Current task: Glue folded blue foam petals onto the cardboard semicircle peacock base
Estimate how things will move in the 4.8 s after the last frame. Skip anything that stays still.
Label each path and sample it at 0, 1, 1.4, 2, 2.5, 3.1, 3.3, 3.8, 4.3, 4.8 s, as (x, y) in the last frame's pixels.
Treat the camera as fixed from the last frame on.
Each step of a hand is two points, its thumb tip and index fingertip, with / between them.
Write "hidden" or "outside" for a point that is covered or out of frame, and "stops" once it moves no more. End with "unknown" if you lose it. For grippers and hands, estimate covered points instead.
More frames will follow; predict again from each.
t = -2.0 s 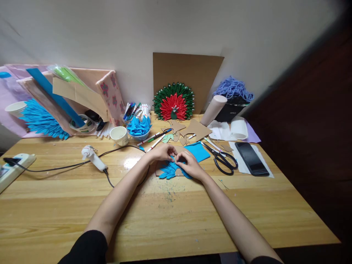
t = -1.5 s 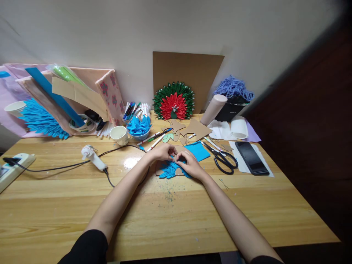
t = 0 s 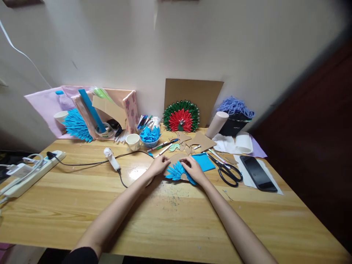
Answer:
cardboard semicircle base with blue petals: (178, 168) (182, 165) (187, 163) (188, 163) (186, 164) (187, 164) (187, 163) (187, 164) (187, 170) (187, 172)
left hand: (171, 161)/(169, 162) (167, 156)/(167, 158) (181, 155)/(177, 149) (184, 156)/(183, 151) (185, 161)/(184, 152) (184, 163)/(182, 151) (183, 165)/(181, 152) (182, 165)/(180, 152) (159, 148)/(157, 151) (153, 155)/(149, 152)
right hand: (183, 162)/(180, 161) (193, 156)/(194, 153) (198, 158)/(195, 156) (200, 157)/(197, 155) (199, 158)/(197, 155) (199, 158)/(197, 156) (199, 158)/(197, 156) (199, 158)/(197, 157) (200, 160)/(197, 162) (200, 162)/(199, 161)

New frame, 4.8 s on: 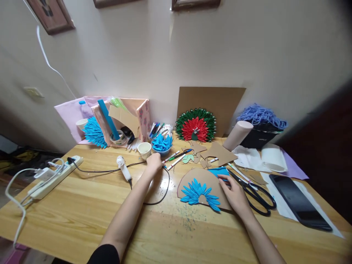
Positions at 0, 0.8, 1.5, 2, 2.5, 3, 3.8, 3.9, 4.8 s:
folded blue foam petal: (164, 168) (164, 166) (167, 168) (170, 172) (142, 187) (115, 185) (112, 164) stops
white hot glue gun: (124, 169) (124, 169) (124, 169) (124, 169) (124, 169) (124, 169) (132, 169) (132, 169) hidden
left hand: (165, 166)/(161, 162) (163, 163)/(159, 162) (166, 165)/(163, 165) (168, 170)/(164, 169) (142, 187)/(142, 186) (116, 185)/(119, 189) (115, 164)/(117, 166) stops
right hand: (220, 179)/(217, 177) (220, 179)/(219, 175) (221, 178)/(218, 177) (189, 177)/(185, 180) (149, 181)/(150, 183) (132, 177)/(133, 177) (127, 176)/(129, 177) (127, 177)/(128, 178) unknown

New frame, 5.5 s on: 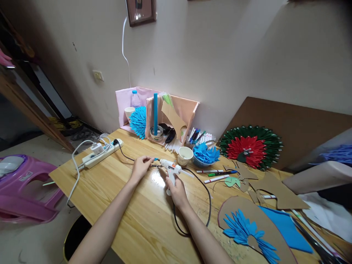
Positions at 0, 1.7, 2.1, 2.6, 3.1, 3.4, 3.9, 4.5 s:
folded blue foam petal: (156, 159) (153, 157) (151, 153) (145, 154) (191, 197) (250, 200) (248, 205) (249, 212)
white hot glue gun: (171, 171) hidden (165, 159) (160, 160) stops
left hand: (154, 159)/(154, 161) (152, 156)/(151, 159) (149, 155)/(148, 155) (144, 157)/(142, 156) (190, 197)/(184, 193) (253, 199)/(248, 195) (250, 202)/(249, 202) (252, 209)/(250, 209)

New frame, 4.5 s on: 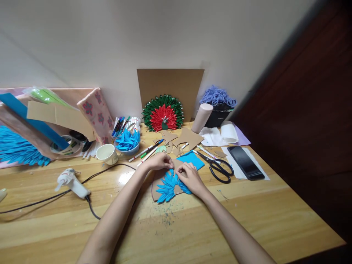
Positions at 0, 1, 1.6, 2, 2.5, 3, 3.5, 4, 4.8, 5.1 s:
left hand: (172, 168)/(173, 168) (174, 173)/(173, 170) (174, 173)/(173, 170) (174, 173)/(173, 170) (173, 173)/(173, 170) (172, 171)/(173, 167) (172, 170)/(172, 167) (173, 181)/(171, 167) (170, 166)/(169, 169) (170, 170)/(169, 170)
right hand: (177, 172)/(178, 174) (177, 171)/(177, 173) (176, 177)/(172, 176) (176, 177)/(172, 177) (175, 176)/(172, 177) (176, 177)/(172, 177) (176, 176)/(171, 177) (177, 174)/(176, 177) (176, 178)/(171, 179) (176, 178)/(172, 178)

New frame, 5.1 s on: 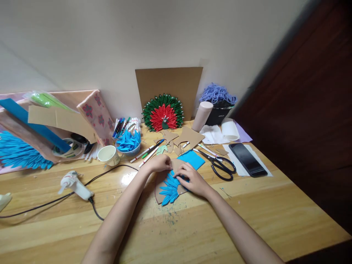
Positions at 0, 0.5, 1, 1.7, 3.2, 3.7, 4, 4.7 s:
cardboard semicircle base with blue petals: (175, 182) (175, 182) (175, 182) (175, 182) (176, 175) stops
left hand: (172, 169)/(171, 170) (173, 161)/(172, 164) (184, 163)/(183, 166) (189, 160)/(190, 163) (156, 161)/(158, 160) (150, 160)/(153, 157) (160, 151)/(159, 148) (162, 140)/(160, 142)
right hand: (179, 177)/(174, 178) (183, 167)/(180, 167) (185, 164)/(185, 169) (192, 160)/(184, 162) (192, 165)/(191, 166) (196, 160)/(194, 161) (194, 161)/(190, 163) (191, 162)/(189, 164)

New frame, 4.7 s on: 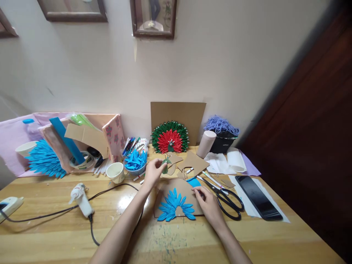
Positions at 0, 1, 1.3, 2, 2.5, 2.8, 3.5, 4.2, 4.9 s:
cardboard semicircle base with blue petals: (178, 199) (178, 199) (178, 199) (178, 199) (178, 199) (178, 199) (178, 199) (178, 199) (185, 193)
folded blue foam petal: (175, 191) (175, 191) (175, 191) (175, 191) (175, 191) (175, 191) (175, 191) (175, 191) (182, 185)
light green peacock body cutout: (166, 166) (188, 192) (188, 192) (189, 195) (189, 195) (192, 192) (161, 170) (164, 171) (164, 171)
left hand: (167, 162)/(165, 163) (194, 186)/(191, 185) (195, 185)/(192, 186) (194, 186)/(193, 187) (193, 185)/(190, 188) (193, 185)/(191, 190) (155, 171)/(157, 170) (158, 190)/(160, 189) (159, 186)/(159, 187)
right hand: (194, 189)/(192, 191) (196, 187)/(194, 191) (195, 187)/(194, 193) (195, 188)/(195, 194) (195, 189)/(194, 195) (198, 186)/(196, 192) (198, 187)/(194, 192) (195, 196)/(199, 190) (201, 186)/(201, 189)

